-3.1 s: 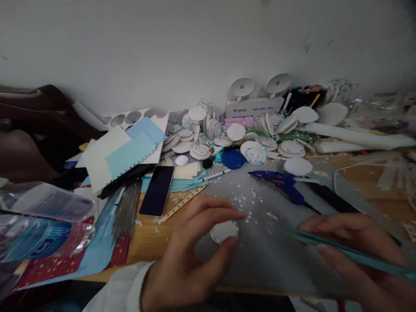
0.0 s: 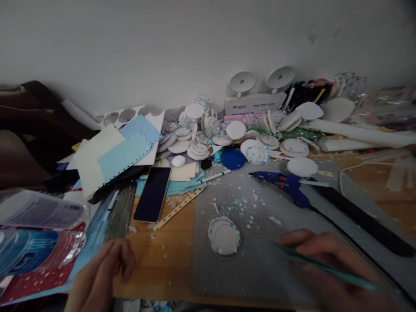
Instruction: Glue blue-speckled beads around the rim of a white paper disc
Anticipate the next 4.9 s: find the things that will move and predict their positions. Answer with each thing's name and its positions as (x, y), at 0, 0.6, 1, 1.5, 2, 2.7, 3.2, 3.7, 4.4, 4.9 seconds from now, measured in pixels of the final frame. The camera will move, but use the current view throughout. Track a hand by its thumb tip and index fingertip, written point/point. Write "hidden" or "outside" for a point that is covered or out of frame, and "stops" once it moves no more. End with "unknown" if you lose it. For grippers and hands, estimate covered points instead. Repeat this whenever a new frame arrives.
teal tweezers: (328, 269) (284, 209) (276, 210) (274, 210) (266, 210) (272, 209) (270, 211) (267, 213) (241, 229) (222, 241)
right hand: (296, 257)/(296, 256) (264, 205)/(280, 207) (260, 208)/(274, 211) (259, 208)/(275, 211) (252, 211)/(262, 210) (255, 208)/(276, 212) (253, 213)/(277, 210) (252, 214)/(274, 212) unknown

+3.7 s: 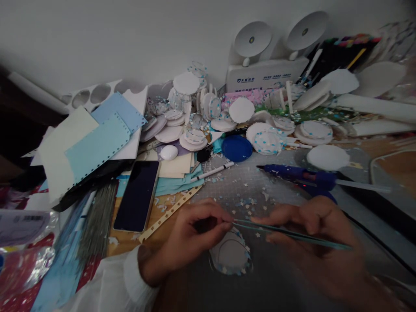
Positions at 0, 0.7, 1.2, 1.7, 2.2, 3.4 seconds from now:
teal tweezers: (294, 235) (257, 260) (228, 280) (195, 239) (194, 243) (199, 264)
blue hot glue gun: (309, 180) (309, 180) (309, 180) (309, 180) (328, 167) (303, 207)
left hand: (231, 224)/(234, 225) (222, 219)/(226, 228) (208, 213)/(206, 236) (203, 196)/(205, 218) (212, 203)/(208, 223) (225, 230)/(213, 254)

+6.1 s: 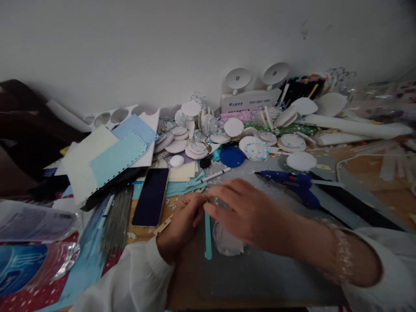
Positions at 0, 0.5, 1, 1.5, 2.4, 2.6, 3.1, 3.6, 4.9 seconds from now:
teal tweezers: (208, 231) (260, 188) (263, 196) (259, 201) (259, 199) (258, 200) (257, 198) (258, 198) (271, 190)
left hand: (207, 194)/(199, 217) (213, 196)/(216, 215) (227, 226)/(225, 230) (228, 227)/(223, 232) (226, 226)/(221, 233) (226, 225)/(222, 232) (225, 224)/(220, 231) (227, 221)/(221, 229) (224, 216)/(214, 228)
right hand: (218, 211)/(208, 207) (241, 190)/(237, 188) (255, 198)/(256, 199) (248, 206)/(250, 207) (247, 203)/(251, 203) (246, 205)/(248, 205) (247, 202)/(250, 203) (246, 201)/(250, 204) (255, 193)/(257, 193)

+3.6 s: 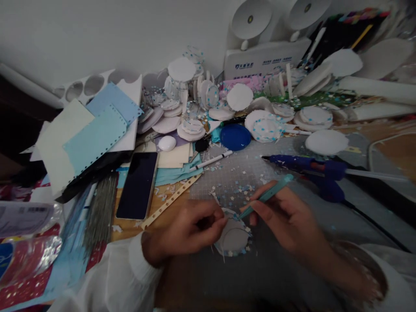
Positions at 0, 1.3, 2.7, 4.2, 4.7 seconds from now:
teal tweezers: (266, 196) (289, 187) (281, 193) (273, 199) (289, 198)
left hand: (224, 221)/(216, 230) (220, 215)/(207, 229) (214, 203)/(217, 204) (217, 204)/(221, 206) (217, 205)/(222, 206)
right hand: (250, 199)/(255, 202) (264, 189)/(267, 189) (254, 190)/(262, 192) (256, 201)/(261, 203) (261, 198)/(268, 203)

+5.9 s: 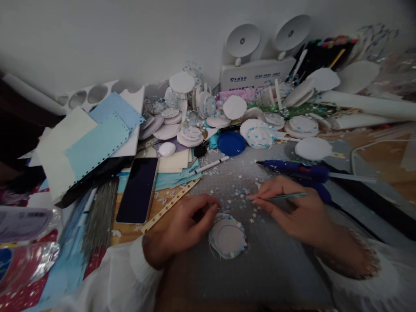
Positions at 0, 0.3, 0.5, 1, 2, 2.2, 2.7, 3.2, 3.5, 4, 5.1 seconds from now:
teal tweezers: (278, 198) (269, 200) (267, 202) (284, 194) (264, 192) (266, 194) (266, 205) (267, 201) (263, 204) (264, 205) (214, 238)
left hand: (215, 208)/(219, 209) (216, 207)/(220, 209) (216, 207)/(220, 210) (217, 208)/(222, 207) (223, 210)/(221, 208) (222, 209)/(219, 208) (224, 214)/(223, 214) (222, 212)/(225, 213) (222, 211)/(223, 213) (222, 212)/(224, 215) (203, 199)/(188, 229)
right hand: (256, 198)/(260, 201) (254, 204)/(257, 205) (252, 205)/(254, 206) (257, 196)/(268, 201) (255, 190)/(262, 192) (253, 194)/(261, 194) (246, 209)/(256, 206) (249, 201)/(258, 201) (247, 204)/(255, 205) (247, 204)/(255, 206) (211, 240)/(201, 231)

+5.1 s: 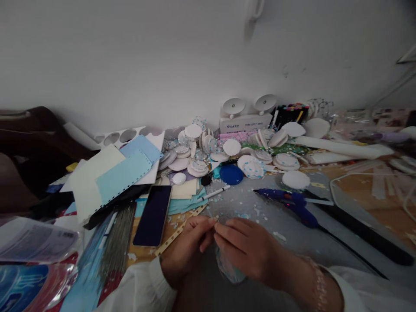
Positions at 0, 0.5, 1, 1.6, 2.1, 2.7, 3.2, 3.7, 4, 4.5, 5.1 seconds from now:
teal tweezers: (224, 250) (210, 250) (213, 255) (217, 260) (219, 260) (219, 262) (220, 263) (221, 259) (224, 256) (275, 210) (263, 216)
blue hot glue gun: (289, 199) (289, 199) (297, 189) (281, 211) (280, 210) (279, 213) (296, 200) stops
left hand: (214, 218)/(202, 246) (214, 219)/(216, 237) (220, 225)/(220, 244) (228, 236)/(224, 257) (228, 240)/(224, 259) (229, 242)/(225, 260) (226, 235)/(221, 256) (220, 224)/(209, 251) (216, 220)/(205, 249) (218, 223)/(205, 242) (234, 252)/(224, 264)
right hand: (222, 247)/(214, 243) (317, 226)/(327, 216) (297, 204)/(304, 200) (271, 220)/(283, 221) (273, 219)/(282, 220) (268, 218)/(276, 211) (293, 207)/(308, 212) (302, 250)/(286, 237) (227, 244)/(217, 238) (255, 216)/(253, 214) (255, 223)/(252, 223)

